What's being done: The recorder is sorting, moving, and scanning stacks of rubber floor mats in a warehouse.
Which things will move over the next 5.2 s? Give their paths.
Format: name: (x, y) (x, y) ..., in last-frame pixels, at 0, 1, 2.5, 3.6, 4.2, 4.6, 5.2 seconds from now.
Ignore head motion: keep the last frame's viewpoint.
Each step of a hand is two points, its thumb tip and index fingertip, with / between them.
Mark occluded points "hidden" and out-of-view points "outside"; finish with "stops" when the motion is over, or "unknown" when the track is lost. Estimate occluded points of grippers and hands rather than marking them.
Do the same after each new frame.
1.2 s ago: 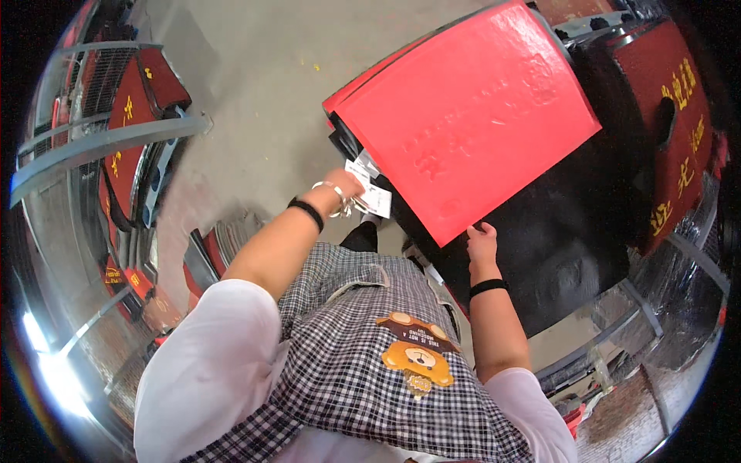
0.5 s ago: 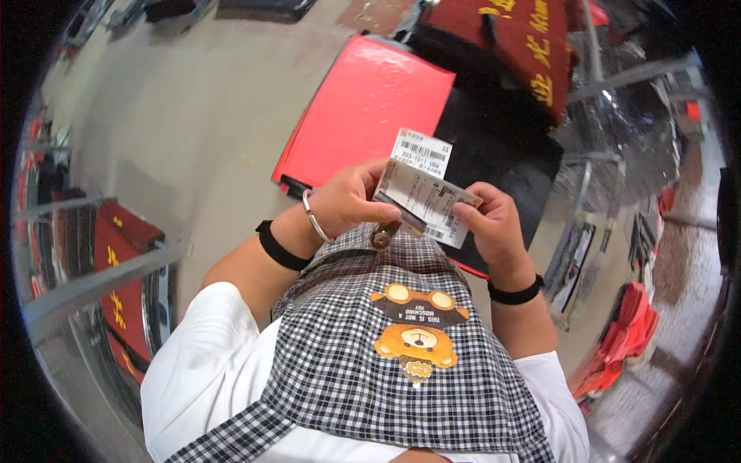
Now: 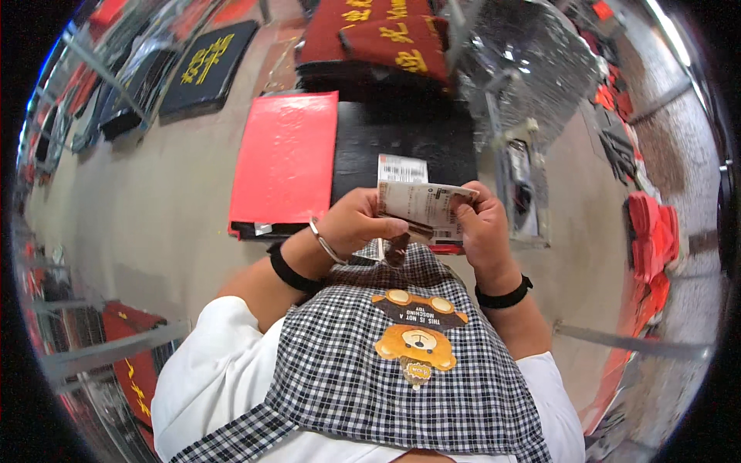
clipped bunch of white shipping labels: (417, 208) (454, 149) (394, 166) (234, 172) (330, 48) (293, 51) (274, 73)
left hand: (407, 231)/(417, 214) (437, 170)/(437, 179) (385, 187)/(388, 191) (245, 175)/(254, 188) (328, 62)/(331, 70) (293, 62)/(296, 67) (276, 76)/(281, 78)
right hand: (455, 202)/(455, 202) (467, 163)/(470, 172) (439, 181)/(443, 184) (245, 112)/(255, 101) (329, 23)/(320, 25) (343, 29)/(337, 32) (321, 83)/(319, 85)

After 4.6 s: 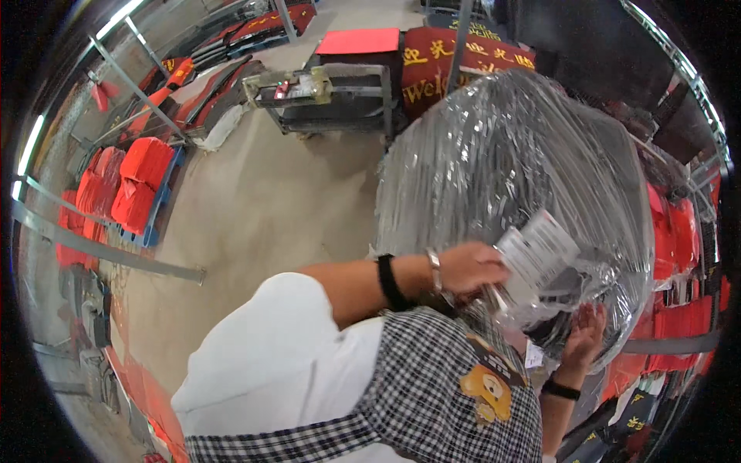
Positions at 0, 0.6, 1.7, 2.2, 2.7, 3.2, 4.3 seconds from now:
clipped bunch of white shipping labels: (530, 260) (496, 227) (492, 232) (489, 235) (484, 233) (518, 241) (597, 276)
clear plastic wrap: (521, 203) (521, 203) (521, 203) (573, 245) (582, 241) (586, 230) (590, 202)
gray mat with yellow oval badge: hidden (535, 250) (580, 261) (569, 261) stops
left hand: (503, 272)/(499, 275) (485, 238)/(489, 243) (480, 244)/(479, 253) (477, 247)/(477, 255) (471, 244)/(470, 252) (508, 251)/(504, 258) (578, 271)/(577, 278)
right hand: (599, 313)/(598, 296) (529, 276)/(527, 271) (581, 277)/(579, 266) (566, 296)/(575, 301) (554, 292)/(545, 291) (535, 292)/(534, 290) (634, 228)/(624, 234)

